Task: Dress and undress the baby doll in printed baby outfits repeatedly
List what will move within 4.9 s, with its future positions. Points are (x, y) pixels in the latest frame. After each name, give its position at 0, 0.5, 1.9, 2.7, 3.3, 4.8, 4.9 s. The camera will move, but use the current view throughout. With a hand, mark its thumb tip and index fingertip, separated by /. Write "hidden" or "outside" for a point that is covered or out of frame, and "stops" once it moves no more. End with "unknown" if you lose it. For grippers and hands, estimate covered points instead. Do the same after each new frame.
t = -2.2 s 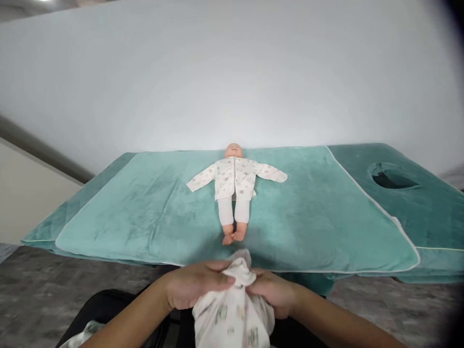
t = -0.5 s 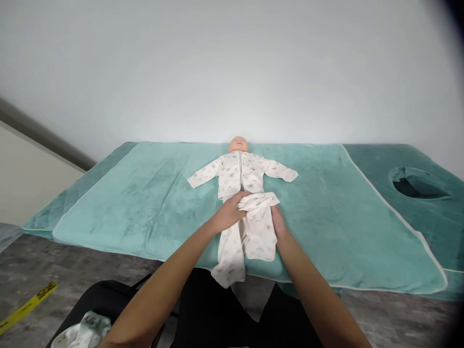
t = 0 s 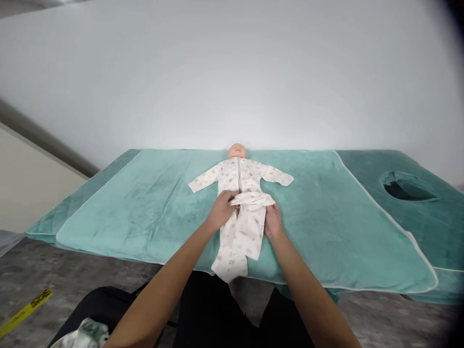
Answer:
white printed baby pants: (243, 229) (235, 226) (235, 236) (231, 235) stops
left hand: (237, 206)/(239, 202) (216, 191)/(213, 197) (230, 212)/(226, 204) (221, 207)/(222, 202) (223, 209)/(223, 205) (214, 200)/(215, 204) (217, 197)/(216, 200)
right hand: (263, 201)/(262, 197) (259, 201)/(257, 194) (226, 197)/(232, 200) (220, 214)/(221, 207) (221, 218)/(220, 208) (228, 214)/(233, 208) (229, 210)/(234, 205)

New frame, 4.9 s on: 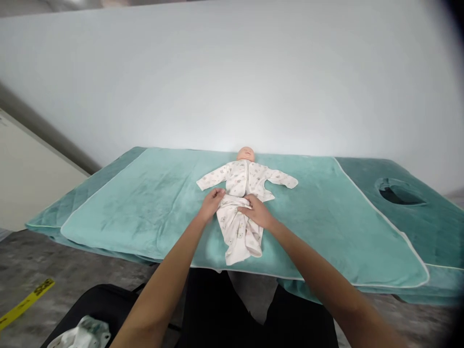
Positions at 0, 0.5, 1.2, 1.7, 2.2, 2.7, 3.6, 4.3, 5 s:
white printed baby pants: (240, 230) (243, 227) (243, 227) (242, 225) (242, 226) (245, 216) stops
left hand: (228, 193)/(226, 197) (238, 184)/(235, 184) (233, 198)/(231, 196) (232, 186)/(229, 188) (230, 189)/(230, 183) (233, 172)/(233, 173) (229, 184)/(226, 183) (229, 181)/(227, 178) (238, 179)/(240, 174)
right hand: (239, 206)/(243, 202) (252, 182)/(255, 180) (260, 196)/(259, 197) (244, 201)/(251, 205) (262, 193)/(257, 182) (258, 174)/(259, 179) (258, 185)/(260, 184) (260, 181)/(262, 178) (254, 178)/(251, 177)

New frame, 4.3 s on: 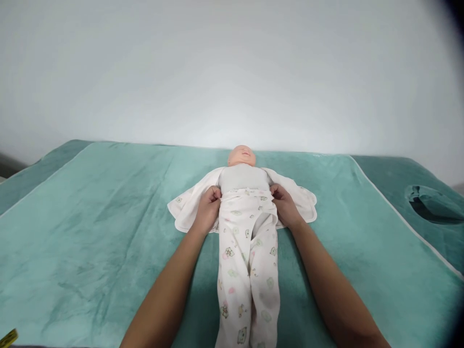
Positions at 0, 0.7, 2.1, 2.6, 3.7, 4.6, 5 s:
white printed baby pants: (248, 261) (251, 264) (251, 253) (250, 251) (245, 249) (245, 249) (246, 244)
left hand: (221, 204)/(219, 199) (237, 202)/(240, 194) (222, 200)/(225, 199) (226, 202)/(222, 196) (217, 188)/(220, 182) (229, 179)/(223, 183) (224, 172)/(226, 169)
right hand: (268, 202)/(271, 195) (262, 202)/(257, 199) (266, 191)/(266, 196) (264, 198)/(268, 196) (264, 191)/(260, 187) (258, 181)/(262, 184) (260, 174)/(261, 172)

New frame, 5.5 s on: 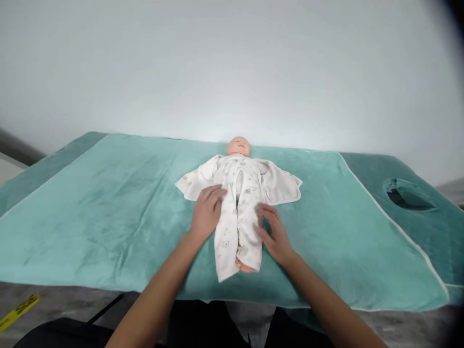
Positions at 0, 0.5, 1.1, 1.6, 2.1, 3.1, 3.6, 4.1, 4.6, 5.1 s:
white printed baby pants: (239, 217) (242, 220) (243, 223) (248, 214) (247, 217) (243, 226) stops
left hand: (222, 202)/(229, 197) (247, 273)/(248, 272) (215, 226)/(217, 227) (232, 200)/(235, 197) (227, 206)/(232, 206) (191, 195)/(187, 193) (191, 195)/(190, 192) (189, 195)/(189, 192) (191, 192)/(191, 186) (235, 185)/(241, 184)
right hand: (253, 230)/(255, 216) (262, 286)/(266, 294) (278, 227)/(268, 223) unknown

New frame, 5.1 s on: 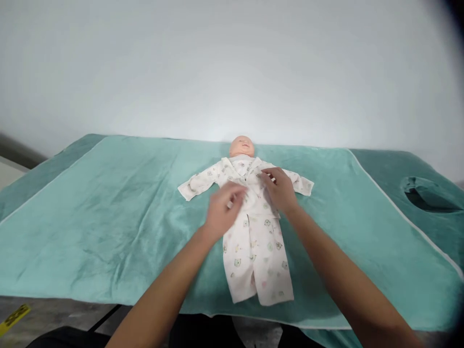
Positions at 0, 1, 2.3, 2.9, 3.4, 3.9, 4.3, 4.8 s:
left hand: (239, 190)/(245, 188) (239, 151)/(240, 152) (245, 151)/(245, 152) (243, 153)/(242, 150) (245, 149)/(241, 149) (241, 153)/(239, 146) (245, 154)/(239, 145) (245, 157)/(244, 148)
right hand: (263, 174)/(259, 174) (248, 155)/(251, 154) (250, 150)/(249, 152) (247, 154)/(246, 154) (243, 157)/(241, 154) (244, 156)/(241, 156) (244, 159)/(245, 153) (244, 158)/(247, 155)

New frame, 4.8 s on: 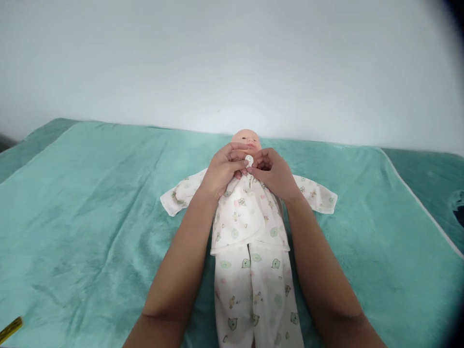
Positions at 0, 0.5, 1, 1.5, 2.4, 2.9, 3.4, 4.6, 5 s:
left hand: (251, 165)/(251, 150) (250, 166)/(252, 154) (248, 166)/(246, 152) (250, 165)/(251, 155) (246, 172)/(247, 172) (249, 181)/(248, 185) (246, 176)/(245, 180) (245, 173)/(247, 173) (244, 170)/(244, 171)
right hand: (250, 167)/(254, 160) (254, 158)/(255, 161) (251, 159)/(254, 162) (253, 159)/(254, 163) (249, 183)/(261, 183) (255, 189)/(257, 186) (250, 187)/(262, 194) (255, 183)/(249, 186) (254, 180)/(254, 186)

